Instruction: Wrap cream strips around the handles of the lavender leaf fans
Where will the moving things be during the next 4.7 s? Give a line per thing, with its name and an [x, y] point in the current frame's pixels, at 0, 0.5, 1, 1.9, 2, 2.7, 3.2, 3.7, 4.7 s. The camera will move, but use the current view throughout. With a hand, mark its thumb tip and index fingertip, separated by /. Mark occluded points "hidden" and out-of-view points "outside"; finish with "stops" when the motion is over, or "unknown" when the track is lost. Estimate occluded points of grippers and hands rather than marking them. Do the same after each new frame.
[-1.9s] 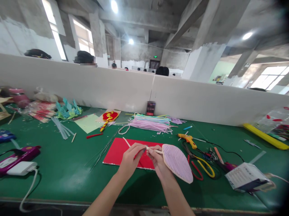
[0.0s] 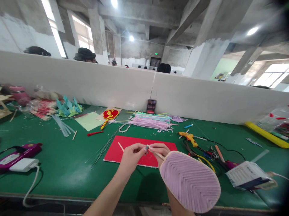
lavender leaf fan: [189, 181] [190, 181] [188, 170] [182, 161] [180, 160] [178, 158] [181, 163] [189, 170] [180, 156]
cream pipe cleaner strip: [126, 152] [125, 157] [142, 175] [145, 112] [147, 126] [151, 139] [122, 163] [109, 153] [130, 136]
left hand: [148, 147]/[148, 152] [150, 153]/[150, 148] [145, 150]/[150, 147] [145, 145]/[143, 148] [145, 146]/[143, 148] [146, 147]/[150, 147] [151, 146]/[152, 148] [144, 148]/[146, 150] [148, 149]/[151, 154]
right hand: [152, 152]/[151, 150] [152, 150]/[153, 149] [154, 146]/[155, 148] [147, 152]/[150, 152] [147, 152]/[149, 152] [151, 148]/[154, 149] [158, 145]/[161, 146] [154, 144]/[157, 146] [153, 155]/[156, 155]

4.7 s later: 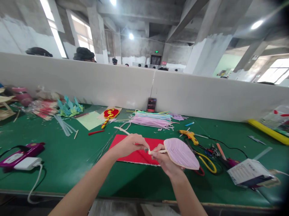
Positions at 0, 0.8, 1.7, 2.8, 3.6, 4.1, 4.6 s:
lavender leaf fan: [180, 154] [193, 174] [182, 159] [197, 185] [195, 175] [194, 170] [193, 170]
cream pipe cleaner strip: [129, 134] [119, 165] [129, 133] [120, 170] [121, 139] [121, 143] [121, 143]
left hand: [147, 148]/[150, 152] [146, 150]/[151, 148] [144, 148]/[145, 152] [151, 150]/[152, 149] [147, 144]/[147, 147] [147, 143]/[148, 148] [147, 143]/[149, 149]
right hand: [153, 153]/[156, 153] [156, 144]/[158, 145] [149, 154]/[152, 155] [157, 148]/[159, 147] unknown

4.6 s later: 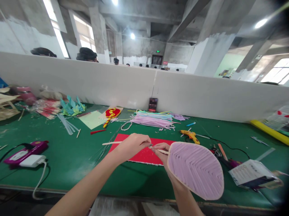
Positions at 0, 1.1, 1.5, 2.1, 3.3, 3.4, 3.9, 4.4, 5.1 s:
lavender leaf fan: [195, 169] [188, 162] [182, 158] [186, 160] [192, 181] [191, 184] [193, 181] [192, 181] [182, 156]
cream pipe cleaner strip: [123, 142] [144, 143] [131, 136] [127, 143] [128, 154] [128, 154] [128, 156] [129, 156] [123, 148]
left hand: [148, 142]/[150, 148] [151, 145]/[153, 146] [152, 148]/[156, 149] [152, 149]/[155, 151] [150, 149]/[150, 152] [150, 149]/[150, 152] [150, 146]/[151, 153] [151, 146]/[152, 151] [148, 160]/[154, 157]
right hand: [152, 148]/[156, 149] [155, 153]/[158, 153] [157, 151]/[161, 151] [156, 151]/[160, 152] [153, 153]/[156, 152] [154, 154]/[156, 152] [156, 149]/[158, 145] [157, 147]/[158, 157] [156, 151]/[163, 164]

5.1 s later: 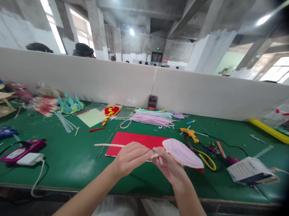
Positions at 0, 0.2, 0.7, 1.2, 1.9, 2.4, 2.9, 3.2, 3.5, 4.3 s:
lavender leaf fan: [182, 154] [191, 160] [202, 180] [202, 181] [194, 165] [184, 159] [172, 149] [179, 148] [179, 143] [178, 143]
cream pipe cleaner strip: [121, 146] [128, 133] [141, 129] [139, 125] [128, 131] [127, 138] [111, 133] [122, 135] [117, 136] [131, 131]
left hand: [147, 158]/[153, 156] [144, 156]/[150, 152] [147, 151]/[148, 154] [150, 154]/[149, 157] [146, 152]/[147, 156] [148, 154]/[148, 160] [145, 154]/[147, 155] [147, 159]/[146, 151] [143, 150]/[143, 150] [144, 150]/[143, 149]
right hand: [155, 149]/[162, 162] [157, 150]/[162, 164] [155, 151]/[158, 163] [155, 152]/[159, 165] [151, 149]/[154, 161] [147, 152]/[151, 164] [152, 150]/[151, 151] [157, 148]/[155, 148] [156, 147]/[153, 147] [155, 147]/[153, 148]

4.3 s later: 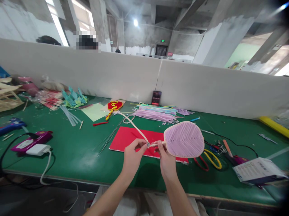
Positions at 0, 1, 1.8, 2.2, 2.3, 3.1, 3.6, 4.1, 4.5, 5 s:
lavender leaf fan: [183, 140] [183, 139] [193, 131] [192, 127] [193, 128] [196, 133] [192, 133] [189, 132] [185, 131] [182, 132]
cream pipe cleaner strip: [135, 126] [136, 132] [152, 150] [149, 166] [146, 171] [153, 174] [125, 115] [131, 120] [144, 120] [143, 122]
left hand: [147, 145]/[147, 145] [150, 147]/[151, 145] [151, 139]/[155, 142] [153, 139]/[151, 139] [153, 139]/[150, 138] [157, 146]/[151, 141] [152, 138]/[148, 143] [152, 139]/[148, 146] [153, 141]/[149, 148] [151, 142]/[146, 140]
right hand: [159, 143]/[156, 144] [161, 143]/[159, 144] [163, 136]/[161, 137] [161, 135]/[159, 136] [161, 135]/[159, 137] [162, 137]/[160, 138] [159, 138]/[156, 141] [160, 141]/[158, 144] stops

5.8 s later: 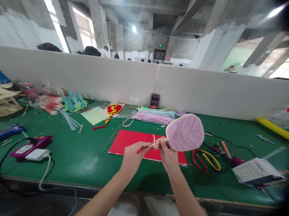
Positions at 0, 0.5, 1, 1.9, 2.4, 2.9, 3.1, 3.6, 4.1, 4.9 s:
lavender leaf fan: [185, 133] [191, 133] [194, 135] [187, 124] [181, 122] [177, 122] [178, 122] [176, 122] stops
cream pipe cleaner strip: [154, 138] [158, 159] [159, 160] [159, 145] [156, 149] [147, 121] [156, 111] [144, 109] [183, 137] [155, 111]
left hand: [151, 148]/[152, 146] [153, 147]/[153, 146] [151, 149]/[155, 145] [154, 133]/[155, 131] [153, 131]/[153, 131] [153, 132]/[151, 134] [153, 132]/[150, 134] [151, 130]/[150, 134] [151, 130]/[153, 132] [152, 133]/[151, 134]
right hand: [161, 140]/[159, 143] [163, 140]/[161, 142] [165, 140]/[163, 141] [164, 127]/[162, 129] [160, 127]/[158, 129] [158, 129]/[156, 131] stops

